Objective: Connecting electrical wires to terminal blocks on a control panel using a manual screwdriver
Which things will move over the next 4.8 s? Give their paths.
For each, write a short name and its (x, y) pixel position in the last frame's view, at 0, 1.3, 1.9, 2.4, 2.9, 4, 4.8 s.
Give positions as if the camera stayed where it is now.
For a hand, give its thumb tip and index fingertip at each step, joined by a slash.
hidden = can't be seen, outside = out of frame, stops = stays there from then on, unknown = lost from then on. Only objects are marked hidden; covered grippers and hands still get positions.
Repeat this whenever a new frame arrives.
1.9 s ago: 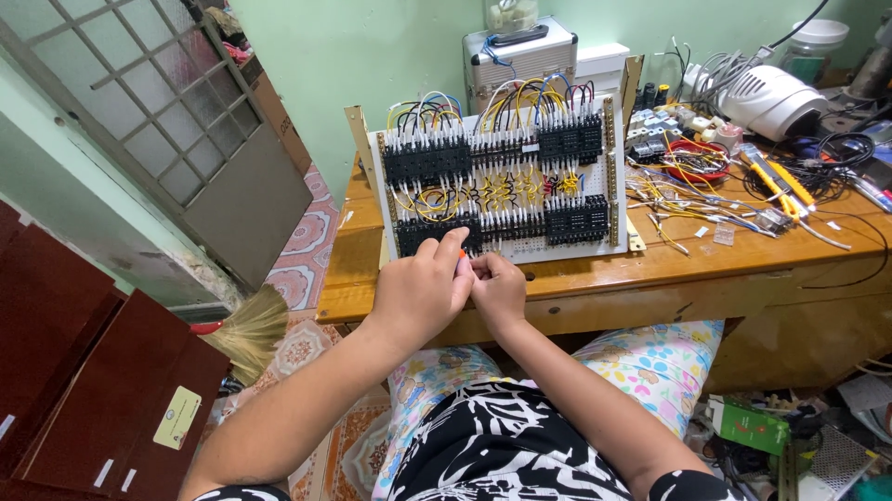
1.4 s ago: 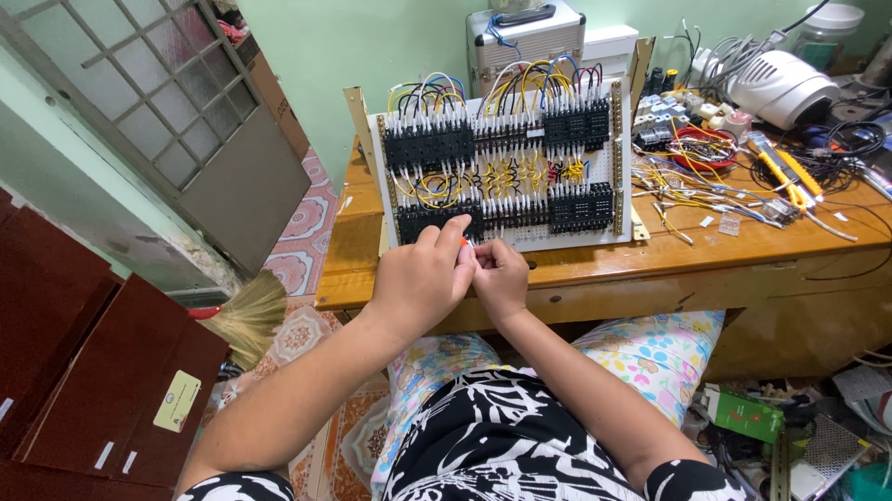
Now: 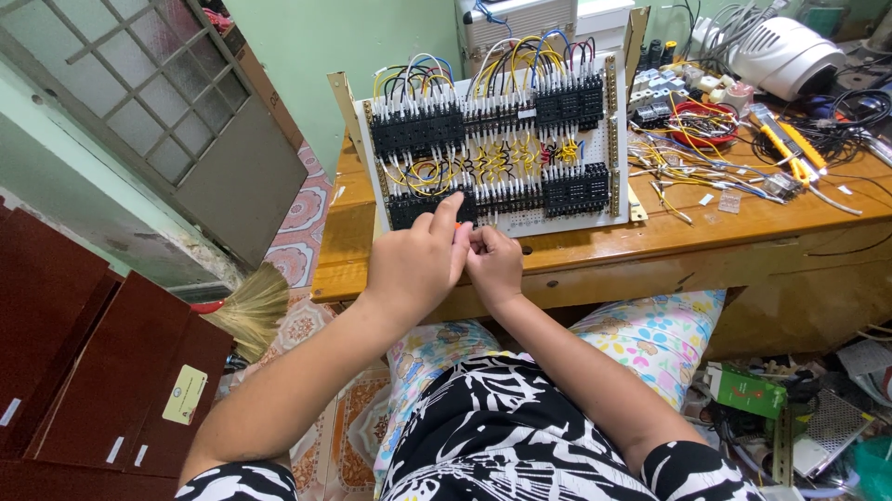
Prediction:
orange and blue screwdriver: (457, 228) hidden (445, 231) (440, 228) (444, 229) (445, 237) (487, 219)
left hand: (465, 232)/(456, 191) (451, 244)/(457, 218) (460, 256)/(459, 232) (449, 248)/(453, 225) (455, 251)/(457, 222) (450, 252)/(448, 224) (490, 236)/(491, 211)
right hand: (466, 236)/(467, 245) (463, 235)/(467, 240) (465, 237)/(474, 246) (460, 234)/(467, 241) (460, 236)/(466, 239) (526, 248)/(528, 245) (516, 218)/(531, 202)

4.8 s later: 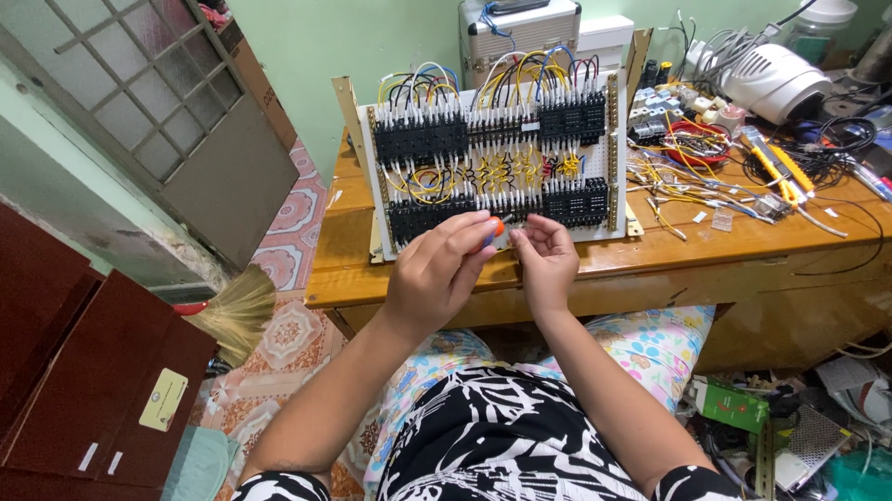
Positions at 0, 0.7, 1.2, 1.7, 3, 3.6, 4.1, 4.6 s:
orange and blue screwdriver: (492, 232) (512, 232) (514, 233) (514, 228) (512, 228) hidden hidden hidden
left hand: (495, 250)/(497, 224) (510, 238)/(517, 217) (523, 251)/(514, 233) (520, 234)/(508, 220) (519, 236)/(519, 215) (519, 246)/(539, 221) (537, 263)/(547, 241) (537, 270)/(544, 248)
right hand: (514, 230)/(530, 214) (510, 231)/(516, 227) (511, 232)/(515, 227) (512, 235)/(517, 230) (511, 231)/(519, 224) (517, 225)/(530, 220) stops

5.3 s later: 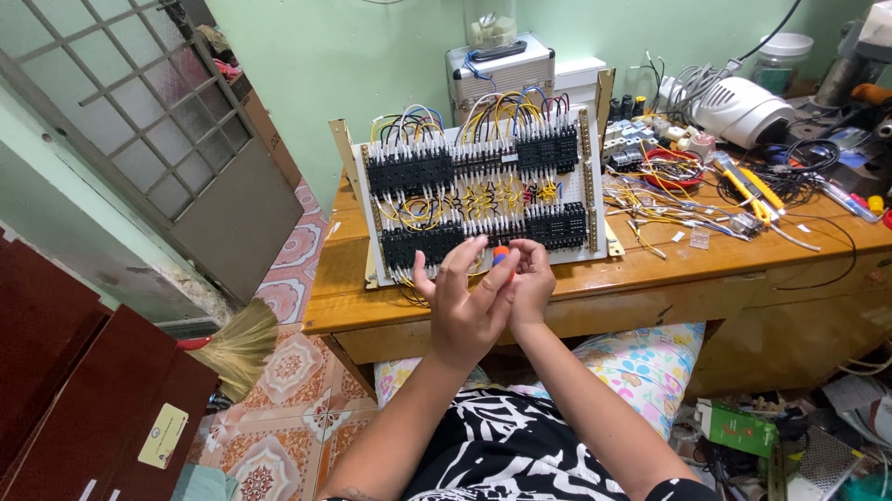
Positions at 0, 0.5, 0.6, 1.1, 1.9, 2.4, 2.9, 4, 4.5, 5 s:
orange and blue screwdriver: (499, 257) (494, 259) (496, 263) (499, 259) (483, 255) (491, 257) (498, 259) (510, 365) stops
left hand: (512, 278)/(514, 255) (520, 285)/(513, 254) (507, 281)/(512, 264) (514, 281)/(517, 252) (508, 275)/(502, 247) (504, 280)/(518, 255) (505, 286)/(508, 265) (510, 380)/(505, 363) stops
right hand: (508, 253)/(515, 244) (506, 254)/(515, 244) (505, 256)/(515, 245) (512, 256)/(517, 246) (495, 267)/(508, 251) (500, 261)/(501, 255) (682, 167)/(698, 156) (614, 196)/(625, 183) (621, 170)/(623, 176) (669, 144)/(665, 149)

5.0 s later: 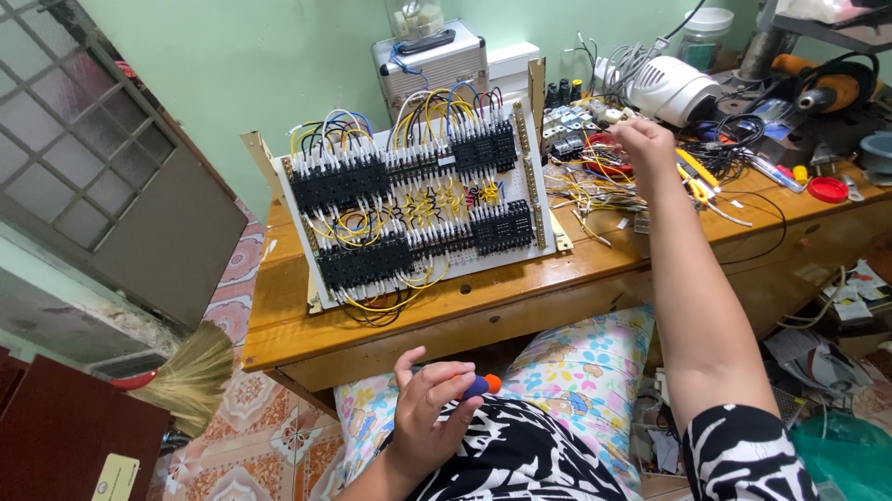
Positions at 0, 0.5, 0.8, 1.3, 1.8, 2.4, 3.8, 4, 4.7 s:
orange and blue screwdriver: (477, 385) (474, 386) (478, 388) (480, 391) (476, 390) (405, 382) (409, 375) (400, 374) (377, 339)
short white wire: hidden hidden hidden hidden (600, 126) (428, 334) (454, 377) (465, 365) (425, 349)
left hand: (478, 398)/(472, 381) (475, 396)/(468, 374) (479, 398)/(474, 376) (481, 402)/(476, 379) (477, 400)/(472, 378) (428, 373)/(424, 344) (445, 380)/(444, 379) (438, 377)/(436, 375) (407, 318)/(384, 295)
right hand: (611, 129)/(608, 134) (602, 150)/(604, 150) (583, 187)/(581, 188) (564, 197)/(565, 199) (610, 92)/(608, 96) (437, 336)/(438, 333) (470, 366)/(472, 375) (497, 336)/(493, 350) (444, 318)/(433, 270)

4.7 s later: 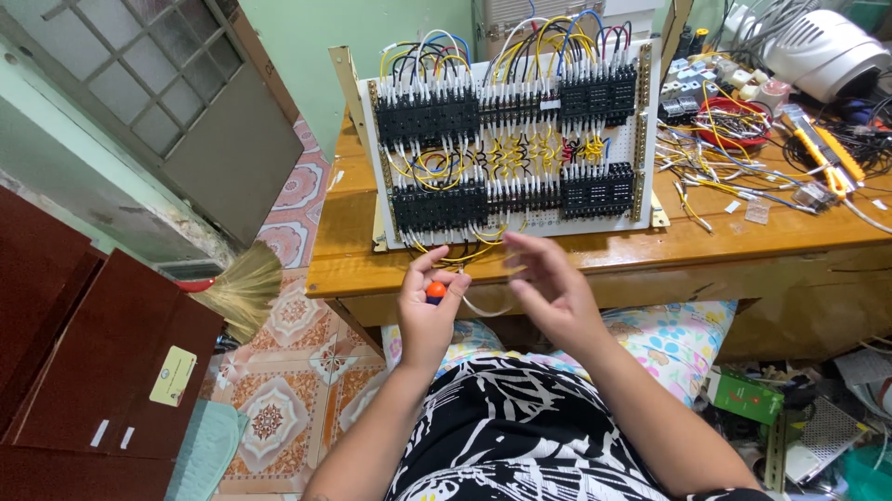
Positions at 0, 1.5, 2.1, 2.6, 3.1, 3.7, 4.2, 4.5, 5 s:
orange and blue screwdriver: (435, 294) (407, 251) (456, 256) (457, 239) (451, 243) (457, 248) (453, 247) stops
short white wire: (485, 313) (472, 243) (541, 293) (543, 292) (539, 292) (533, 297) stops
left hand: (469, 278)/(448, 250) (418, 256)/(396, 235) (467, 274)/(474, 270) (466, 252)/(446, 232) (459, 249)/(453, 193) (467, 258)/(460, 211) (469, 254)/(460, 199) (464, 252)/(464, 206) (467, 247)/(457, 201)
right hand: (511, 285)/(508, 233) (475, 248)/(474, 243) (471, 249)/(475, 248) (466, 248)/(474, 250) (463, 247)/(469, 249) stops

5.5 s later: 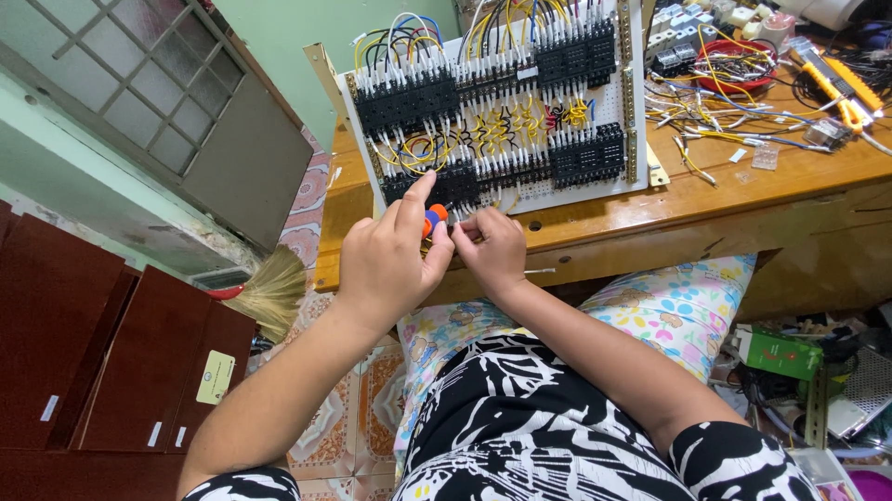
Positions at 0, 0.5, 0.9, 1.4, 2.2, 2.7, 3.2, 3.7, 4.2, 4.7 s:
left hand: (440, 228)/(433, 172) (446, 229)/(437, 172) (451, 229)/(450, 166) (446, 228)/(448, 170) (449, 231)/(447, 196) (437, 233)/(431, 207) (432, 234)/(421, 208) (433, 235)/(421, 212) (430, 236)/(425, 213) (432, 236)/(428, 216)

